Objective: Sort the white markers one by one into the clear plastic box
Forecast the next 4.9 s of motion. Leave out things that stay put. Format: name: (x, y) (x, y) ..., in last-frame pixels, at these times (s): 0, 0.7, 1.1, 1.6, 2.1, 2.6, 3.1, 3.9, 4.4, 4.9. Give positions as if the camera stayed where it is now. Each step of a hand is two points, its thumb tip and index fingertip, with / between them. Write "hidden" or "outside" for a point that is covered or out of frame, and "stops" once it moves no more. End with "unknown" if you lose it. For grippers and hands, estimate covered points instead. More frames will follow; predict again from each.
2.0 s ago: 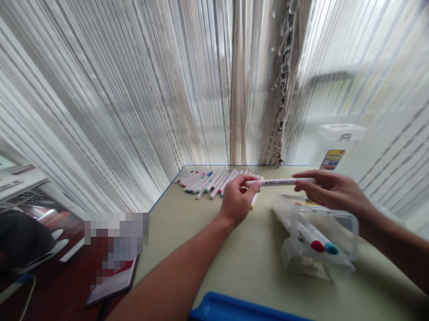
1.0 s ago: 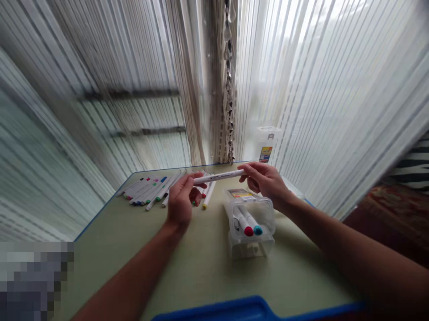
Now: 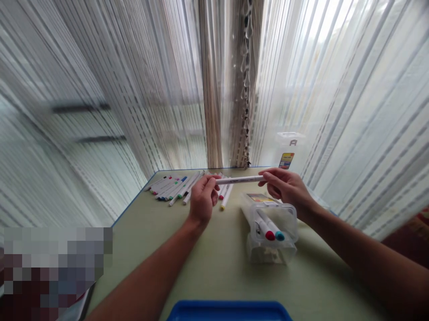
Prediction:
left hand: (217, 177)/(220, 179) (220, 180)/(221, 179) (221, 179)/(222, 179) (221, 178)/(222, 180) (227, 181)/(222, 179) (226, 180)/(222, 178) (226, 179)/(223, 180) (220, 180)/(223, 178) (232, 184)/(225, 184) (226, 181)/(225, 182)
right hand: (263, 173)/(259, 175) (260, 178)/(256, 178) (260, 176)/(256, 177) (259, 179)/(257, 175) stops

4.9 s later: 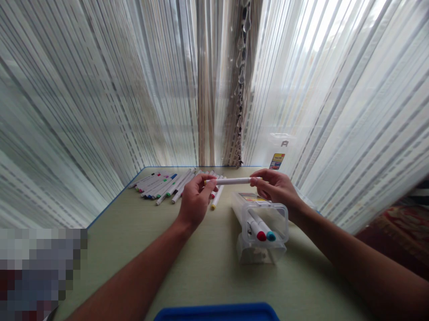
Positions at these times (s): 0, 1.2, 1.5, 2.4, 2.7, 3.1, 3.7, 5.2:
left hand: (218, 180)/(216, 181) (220, 179)/(217, 178) (213, 177)/(215, 175) (209, 177)/(213, 175) (209, 178)/(212, 175) (209, 179)/(212, 175) (211, 176)/(214, 176) (219, 179)/(217, 178)
right hand: (251, 180)/(251, 180) (251, 179)/(251, 178) (252, 177)/(249, 174) (256, 174)/(250, 170) (256, 175)/(250, 170) (256, 175)/(250, 170) (257, 172)/(251, 171) (254, 174)/(252, 177)

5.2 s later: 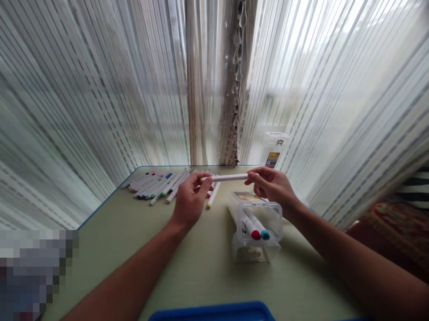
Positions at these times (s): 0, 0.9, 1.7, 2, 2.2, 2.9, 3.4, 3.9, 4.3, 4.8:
left hand: (214, 178)/(212, 178) (207, 174)/(213, 177) (218, 182)/(213, 182) (220, 184)/(214, 182) (220, 185)/(215, 181) (219, 185)/(213, 185) (215, 181)/(212, 186) (213, 179)/(214, 180) (219, 182)/(213, 184) (217, 182)/(212, 185)
right hand: (249, 173)/(248, 176) (253, 169)/(248, 171) (245, 179)/(248, 179) (246, 179)/(250, 179) (247, 178)/(249, 177) (244, 181)/(246, 179) (247, 178)/(246, 179) (251, 173)/(246, 174) (244, 182)/(245, 179) (243, 183)/(245, 181)

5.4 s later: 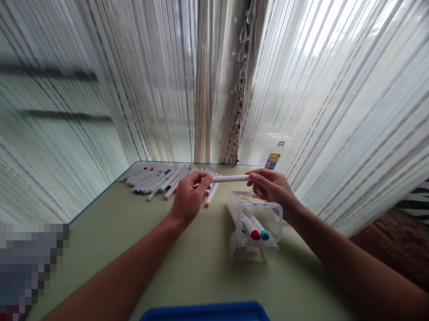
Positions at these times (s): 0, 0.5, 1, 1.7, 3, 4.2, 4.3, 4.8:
left hand: (214, 176)/(212, 182) (209, 174)/(213, 179) (207, 174)/(213, 174) (208, 175)/(211, 172) (212, 176)/(212, 176) (205, 175)/(211, 173) stops
right hand: (249, 175)/(247, 177) (249, 174)/(246, 176) (255, 167)/(247, 171) (254, 168)/(248, 171) (250, 172)/(248, 176) (256, 166)/(246, 172) stops

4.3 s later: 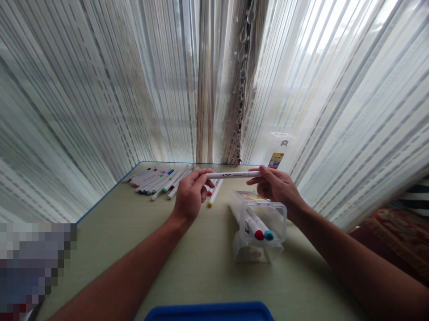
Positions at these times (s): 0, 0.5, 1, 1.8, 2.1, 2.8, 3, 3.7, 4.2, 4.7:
left hand: (208, 175)/(214, 173) (209, 177)/(214, 173) (208, 177)/(214, 173) (209, 176)/(213, 172) (212, 175)/(213, 171) (221, 180)/(218, 173) (229, 185)/(226, 175) (230, 185)/(226, 176) (212, 174)/(211, 172) (213, 180)/(212, 176)
right hand: (260, 166)/(249, 172) (259, 166)/(249, 173) (259, 166)/(249, 173) (256, 171)/(252, 170) (256, 170)/(252, 170) (253, 173)/(250, 170) (253, 175)/(249, 172) (253, 177)/(248, 173) (254, 174)/(250, 170) (255, 182)/(250, 171)

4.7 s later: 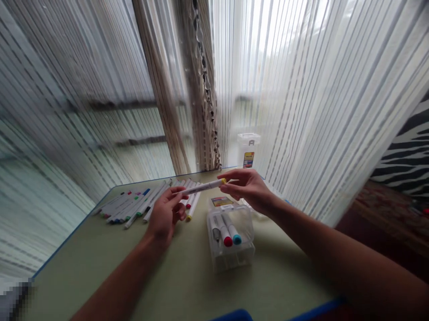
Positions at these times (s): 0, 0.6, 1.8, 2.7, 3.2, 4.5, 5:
right hand: (221, 190)/(217, 180) (222, 180)/(221, 179) (220, 191)/(219, 181) (223, 181)/(222, 178) (223, 182)/(222, 180) (225, 175)/(223, 178) (225, 177)/(223, 178)

